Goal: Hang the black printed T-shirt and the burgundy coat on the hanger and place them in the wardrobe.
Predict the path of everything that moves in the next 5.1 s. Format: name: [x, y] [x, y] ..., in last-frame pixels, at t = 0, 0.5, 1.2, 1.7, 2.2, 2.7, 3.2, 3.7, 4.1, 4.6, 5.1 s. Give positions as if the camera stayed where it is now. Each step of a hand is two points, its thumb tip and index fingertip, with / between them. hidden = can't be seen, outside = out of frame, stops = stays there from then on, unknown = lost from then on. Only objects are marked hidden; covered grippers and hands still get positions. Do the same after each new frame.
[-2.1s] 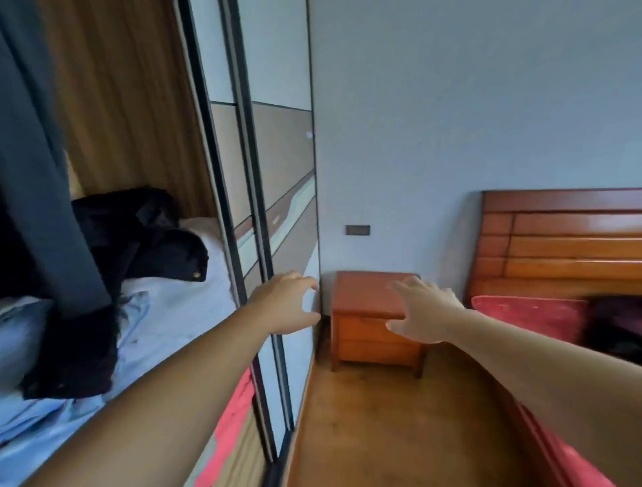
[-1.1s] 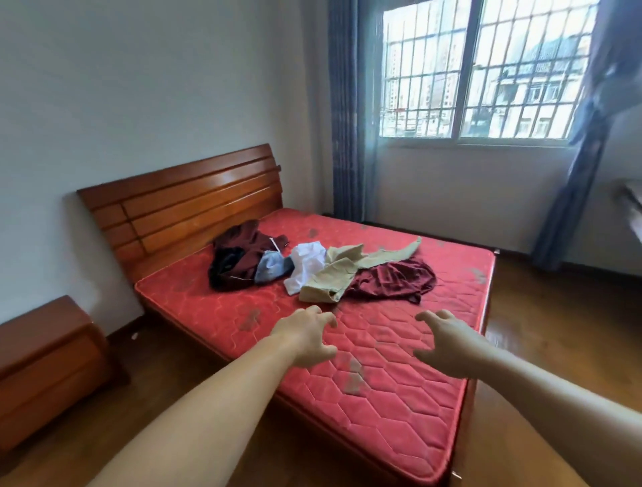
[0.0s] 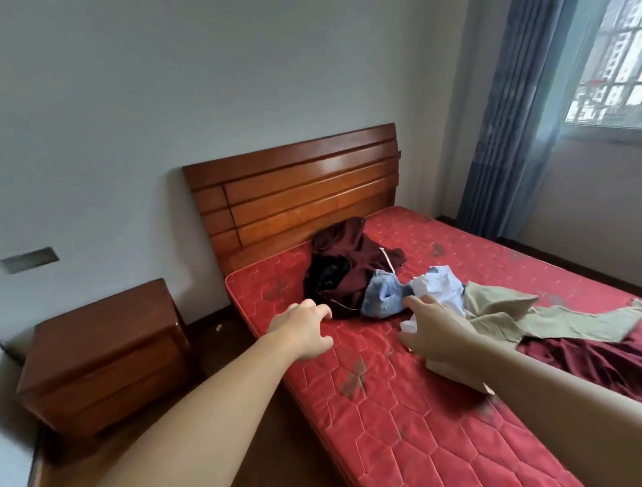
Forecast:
burgundy coat with black printed lining: [343, 266] [343, 266] [343, 266] [340, 267] [333, 238] [357, 195] [436, 245] [521, 297] [608, 378] [552, 363] [630, 357]
left hand: [333, 333]/[332, 311] [310, 256]/[311, 251] [316, 276]/[312, 273] [309, 284]/[309, 288] [314, 203]/[316, 208] [333, 94]/[330, 92] [418, 154]/[416, 153] [524, 218]/[571, 197] [631, 237]/[619, 232] [620, 255]/[626, 245] [578, 294]/[581, 298]
right hand: [399, 332]/[400, 306] [354, 253]/[357, 244] [318, 281]/[333, 280] [322, 297]/[322, 298] [327, 219]/[329, 222] [364, 110]/[362, 111] [473, 146]/[473, 157] [580, 165]/[574, 175] outside [639, 258]/[637, 264] outside

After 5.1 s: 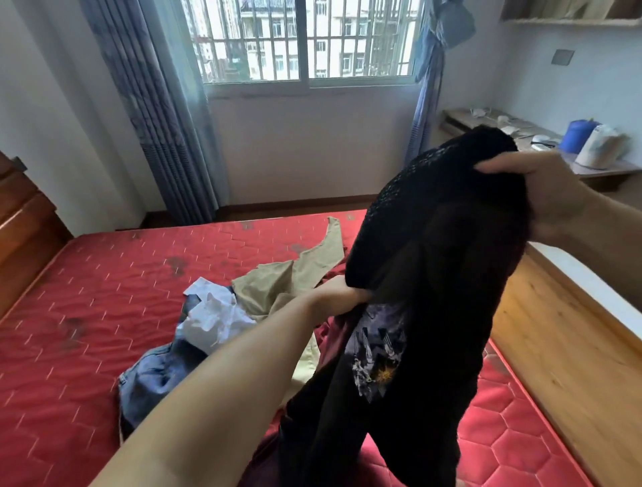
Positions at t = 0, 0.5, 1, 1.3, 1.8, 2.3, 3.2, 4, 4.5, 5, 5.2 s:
burgundy coat with black printed lining: [421, 311] [390, 354] [378, 333] [399, 319] [428, 285] [430, 332] hidden hidden hidden hidden hidden
left hand: [384, 298]/[377, 292] [391, 224]/[388, 234] [314, 242]/[342, 203] [404, 232]/[412, 206] [469, 54]/[423, 63] [427, 251]/[404, 243] unknown
right hand: [467, 170]/[444, 166] [428, 289]/[443, 229] [455, 219]/[447, 220] [487, 165]/[471, 172] [541, 141]/[545, 141] [621, 145]/outside unknown

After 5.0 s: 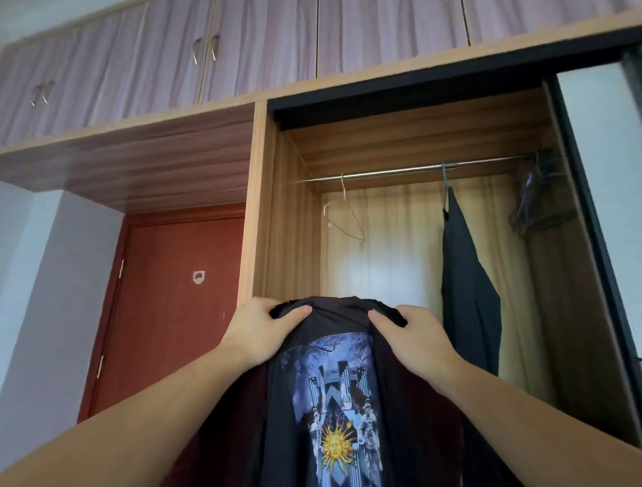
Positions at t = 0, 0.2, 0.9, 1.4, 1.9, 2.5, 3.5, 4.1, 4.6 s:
burgundy coat with black printed lining: [336, 402] [334, 377] [319, 310] [314, 297] [321, 297] [319, 308] [316, 353] [336, 483] outside
pink wire hanger: [344, 216] [344, 216] [344, 216] [340, 218] [354, 216] [368, 240] [381, 336] [441, 414] outside
left hand: [308, 304]/[291, 328] [316, 292]/[304, 312] [322, 244]/[308, 252] [326, 255]/[309, 257] [332, 254]/[316, 256] [333, 258]/[317, 260] [331, 293]/[313, 300] [356, 390]/[345, 387] outside
right hand: [373, 308]/[400, 334] [366, 306]/[394, 322] [329, 271]/[336, 274] [316, 211]/[319, 217] [340, 211]/[341, 211] [350, 263]/[354, 272] [323, 296]/[331, 308] [363, 374]/[370, 382] outside

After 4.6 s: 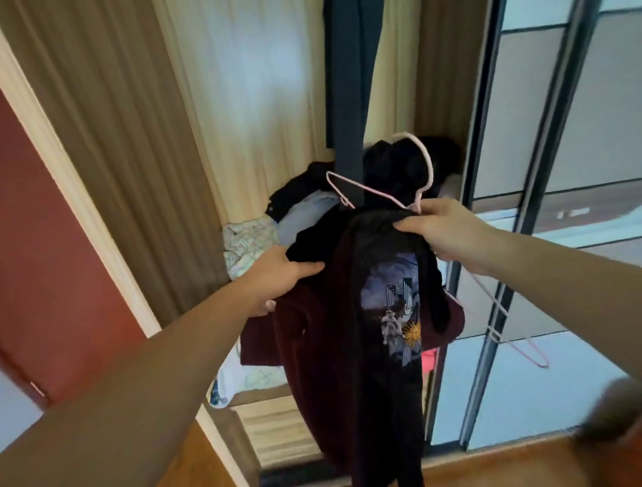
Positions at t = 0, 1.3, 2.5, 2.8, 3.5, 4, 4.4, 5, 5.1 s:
burgundy coat with black printed lining: [356, 336] [471, 418] [439, 399] [414, 411] [346, 373] [377, 402] [418, 417] [394, 384] [379, 373]
pink wire hanger: [431, 246] [516, 225] [640, 339] [578, 230] [503, 334] [463, 322] [517, 329] [530, 232] [532, 226]
left hand: [325, 267]/[321, 263] [436, 289]/[413, 233] [454, 193]/[426, 216] [399, 224]/[387, 245] [321, 186]/[337, 174] [370, 197]/[399, 175] [441, 226]/[433, 212] [456, 190]/[459, 179] [453, 178]/[462, 161]
right hand: [396, 224]/[399, 229] [479, 228]/[461, 197] [560, 307]/[565, 301] [597, 179]/outside [533, 308]/[561, 329] [458, 263]/[474, 294] [507, 242]/[522, 264] [487, 303]/[484, 295] [449, 318]/[450, 298]

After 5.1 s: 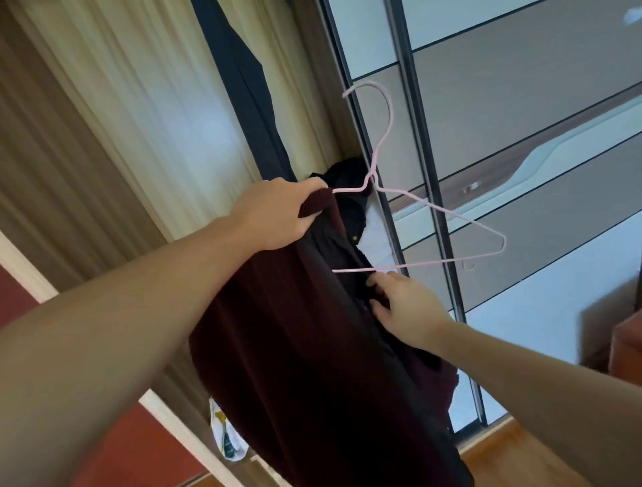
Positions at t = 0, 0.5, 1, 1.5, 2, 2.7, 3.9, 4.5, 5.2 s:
burgundy coat with black printed lining: [321, 362] [278, 385] [269, 374] [265, 337] [267, 304] [280, 314] [307, 311] [288, 294] [192, 201]
pink wire hanger: [379, 221] [279, 249] [221, 266] [233, 240] [224, 206] [250, 231] [266, 223] [222, 203] [78, 47]
left hand: [322, 204]/[328, 189] [208, 243]/[221, 220] [149, 272]/[160, 249] [176, 250]/[183, 232] [164, 205]/[175, 189] [165, 261]/[167, 231] [217, 202]/[221, 208] [175, 186]/[172, 206] [157, 99]/[101, 54]
right hand: [369, 303]/[367, 287] [373, 299]/[379, 296] [347, 240]/[349, 243] [271, 187]/[272, 186] [226, 193]/[236, 182] [215, 199]/[245, 204] [220, 182]/[246, 192] [264, 187]/[297, 207] [94, 28]/[113, 36]

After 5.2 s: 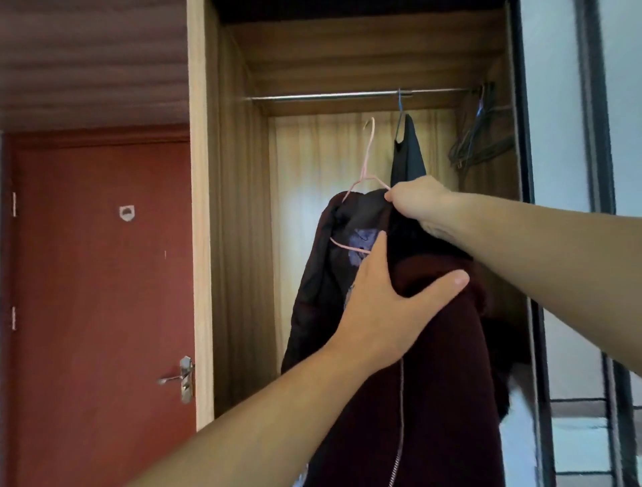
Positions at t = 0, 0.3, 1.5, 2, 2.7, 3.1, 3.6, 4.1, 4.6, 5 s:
burgundy coat with black printed lining: [411, 351] [381, 291] [359, 211] [335, 202] [295, 196] [303, 193] [311, 194] [303, 195] [294, 213] [296, 242]
pink wire hanger: [364, 201] [339, 151] [344, 128] [326, 129] [284, 127] [283, 123] [282, 133] [275, 121] stops
left hand: [460, 279]/[410, 226] [428, 248]/[333, 179] [352, 196]/[353, 156] [328, 190]/[330, 156] [286, 181]/[286, 151] [296, 170]/[289, 142] [304, 165]/[294, 140] [294, 156]/[288, 140] [293, 171]/[278, 157] [301, 201]/[280, 185]
right hand: [388, 196]/[387, 199] [353, 145]/[352, 163] [354, 136]/[353, 145] [333, 139]/[332, 144] [287, 132]/[290, 137] [290, 125]/[293, 129] [290, 133]/[292, 136] [279, 129]/[280, 123] [278, 146]/[282, 150] [284, 173]/[295, 163]

